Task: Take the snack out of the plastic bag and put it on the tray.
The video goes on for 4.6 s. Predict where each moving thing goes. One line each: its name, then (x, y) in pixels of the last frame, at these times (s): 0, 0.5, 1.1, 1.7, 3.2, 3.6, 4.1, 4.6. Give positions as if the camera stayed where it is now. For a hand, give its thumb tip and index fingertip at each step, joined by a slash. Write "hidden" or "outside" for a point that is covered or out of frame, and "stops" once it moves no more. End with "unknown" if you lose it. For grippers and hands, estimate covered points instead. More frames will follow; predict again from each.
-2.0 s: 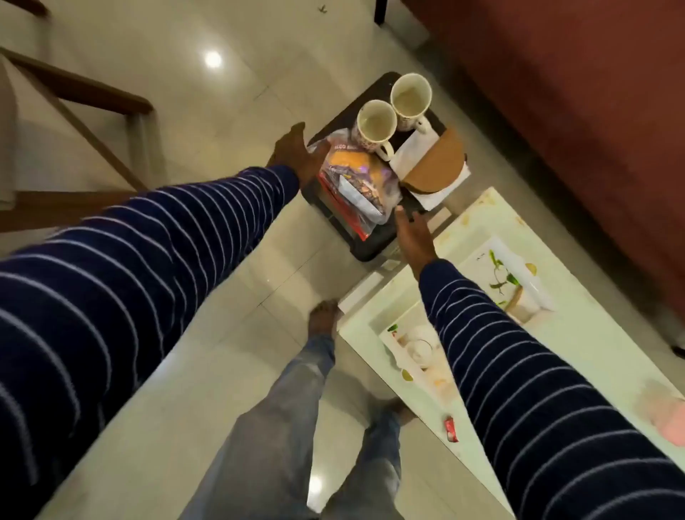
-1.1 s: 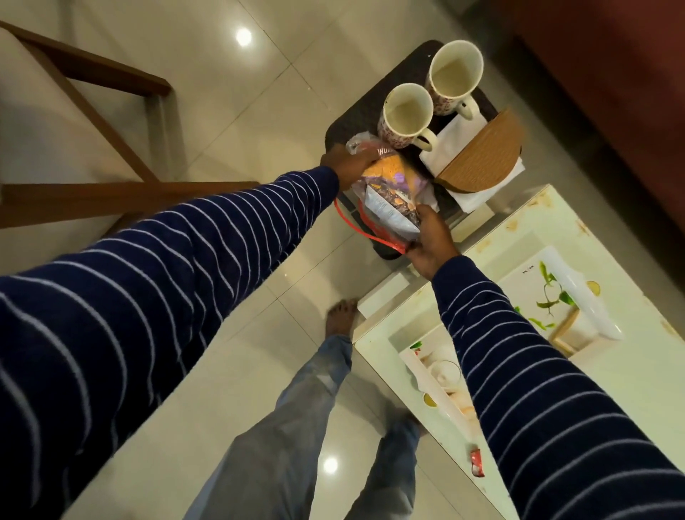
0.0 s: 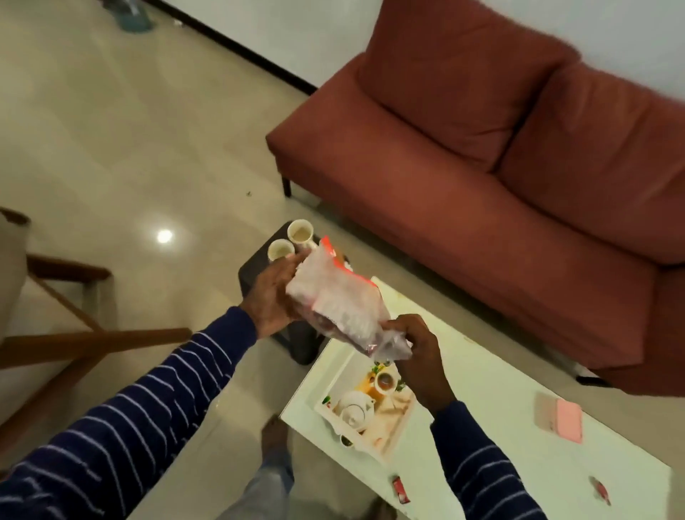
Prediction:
clear plastic zip bag with red seal: (340, 300) (525, 404) outside outside outside outside outside outside
left hand: (298, 257)/(320, 256) (526, 305)/(529, 331) outside outside outside outside outside outside
right hand: (385, 350)/(381, 332) (570, 454)/(581, 439) outside outside outside outside outside outside

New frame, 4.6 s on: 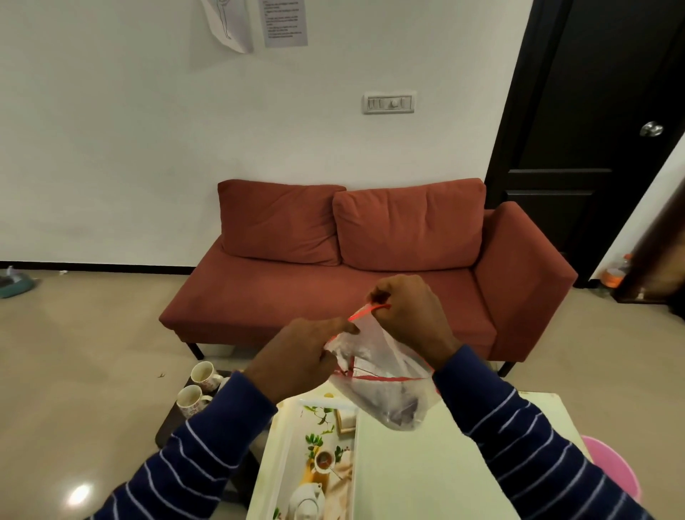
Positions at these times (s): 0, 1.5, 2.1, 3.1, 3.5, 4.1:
clear plastic zip bag with red seal: (383, 370) (350, 465) (299, 460) (276, 447) (279, 452) (274, 447)
red and yellow aloo bhujia packet: hidden hidden (309, 351) (304, 413) stops
left hand: (329, 348)/(358, 328) (323, 446)/(310, 403) (270, 487)/(272, 451) (269, 479)/(263, 449) (281, 481)/(278, 454) (272, 475)/(260, 446)
right hand: (374, 306)/(366, 300) (328, 441)/(332, 448) (320, 346)/(310, 342) (285, 452)/(272, 458) unknown

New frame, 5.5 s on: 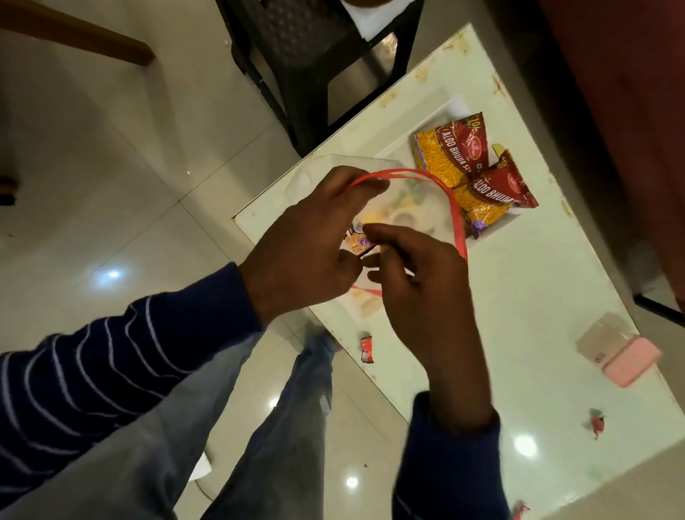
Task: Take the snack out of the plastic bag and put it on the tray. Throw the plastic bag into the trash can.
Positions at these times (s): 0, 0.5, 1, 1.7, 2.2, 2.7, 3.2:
clear plastic zip bag with red seal: (401, 209) (349, 259) (353, 244) (246, 255) (257, 304) outside hidden
dark salted peanuts packet: (359, 242) (360, 265) (362, 291) (426, 216) (440, 201) (444, 206) (444, 206)
left hand: (359, 256)/(378, 187) (375, 347)/(397, 284) (347, 347)/(362, 209) (314, 355)/(301, 327) (311, 343)/(304, 306) unknown

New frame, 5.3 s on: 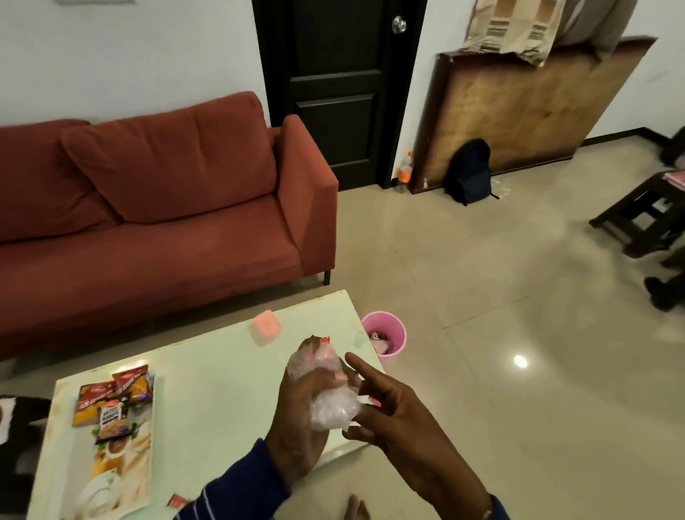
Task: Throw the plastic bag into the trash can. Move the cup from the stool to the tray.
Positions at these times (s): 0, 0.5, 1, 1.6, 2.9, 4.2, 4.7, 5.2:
clear plastic zip bag with red seal: (324, 386) (352, 344) (385, 305) (404, 305) hidden hidden hidden hidden
left hand: (341, 381)/(341, 353) (365, 327)/(360, 314) (389, 289)/(381, 294) (392, 325)/(393, 321) (254, 404)/(207, 379) outside outside outside
right hand: (384, 478)/(380, 440) (368, 345)/(357, 334) (394, 306)/(387, 297) (416, 307)/(414, 306) (335, 338)/(330, 322) (78, 406)/(71, 339) outside outside

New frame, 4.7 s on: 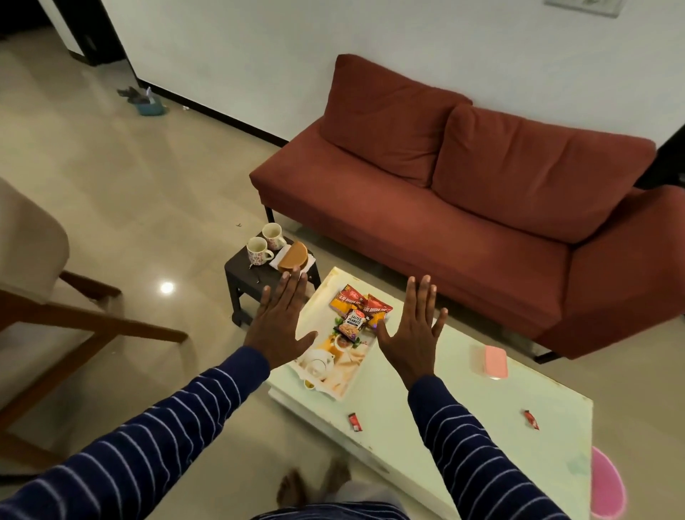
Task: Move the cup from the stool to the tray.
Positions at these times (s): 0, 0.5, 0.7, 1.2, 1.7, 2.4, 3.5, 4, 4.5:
white patterned cup: (258, 251) (258, 251) (258, 251) (258, 251) (258, 248) (269, 279) (334, 367) (333, 350) (333, 350)
left hand: (317, 330)/(302, 275) (284, 284)/(271, 238) (258, 262)/(246, 225) (237, 245)/(236, 225) (255, 257)/(253, 240) (270, 293)/(274, 273) (334, 384)/(335, 361) (321, 375)/(326, 346) (269, 257)/(264, 242)
right hand: (381, 320)/(415, 280) (335, 267)/(358, 233) (306, 248)/(323, 222) (269, 245)/(275, 240) (269, 252)/(270, 254) (281, 291)/(279, 293) (348, 381)/(345, 381) (360, 374)/(372, 364) (309, 276)/(313, 270)

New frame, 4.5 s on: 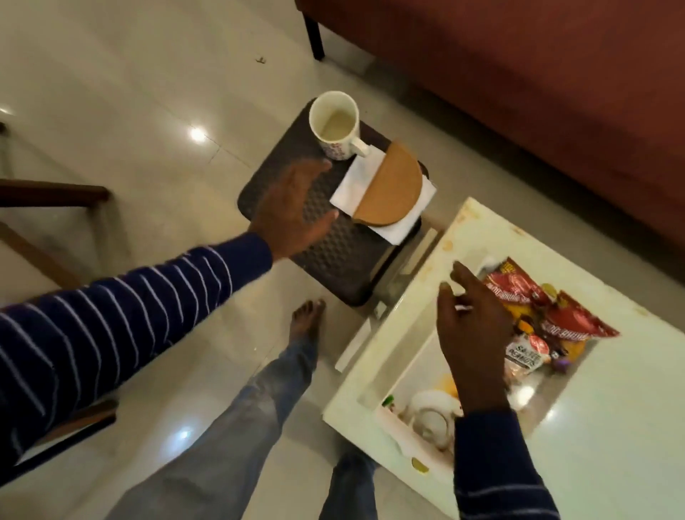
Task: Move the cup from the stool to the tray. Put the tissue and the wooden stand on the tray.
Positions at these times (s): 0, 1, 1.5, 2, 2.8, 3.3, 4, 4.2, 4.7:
white patterned cup: (335, 124) (345, 157) (400, 384) (418, 411) stops
semicircular wooden tissue stand: (390, 187) (390, 187) (390, 187) (390, 187) (390, 187) (390, 187) (383, 179) (379, 175) (466, 346)
left hand: (335, 213)/(321, 166) (349, 178)/(320, 117) (408, 426)/(400, 356) (430, 458)/(424, 393) (422, 463)/(419, 378) (368, 237)/(354, 221) (360, 204)/(350, 200) (359, 204)/(335, 147) (435, 348)/(448, 312)
right hand: (446, 286)/(456, 263) (374, 178)/(375, 171) (441, 426)/(435, 414) (453, 460)/(452, 451) (446, 455)/(475, 433) (444, 283)/(457, 268) (386, 187)/(395, 196) (386, 195)/(397, 198) (481, 390)/(513, 357)

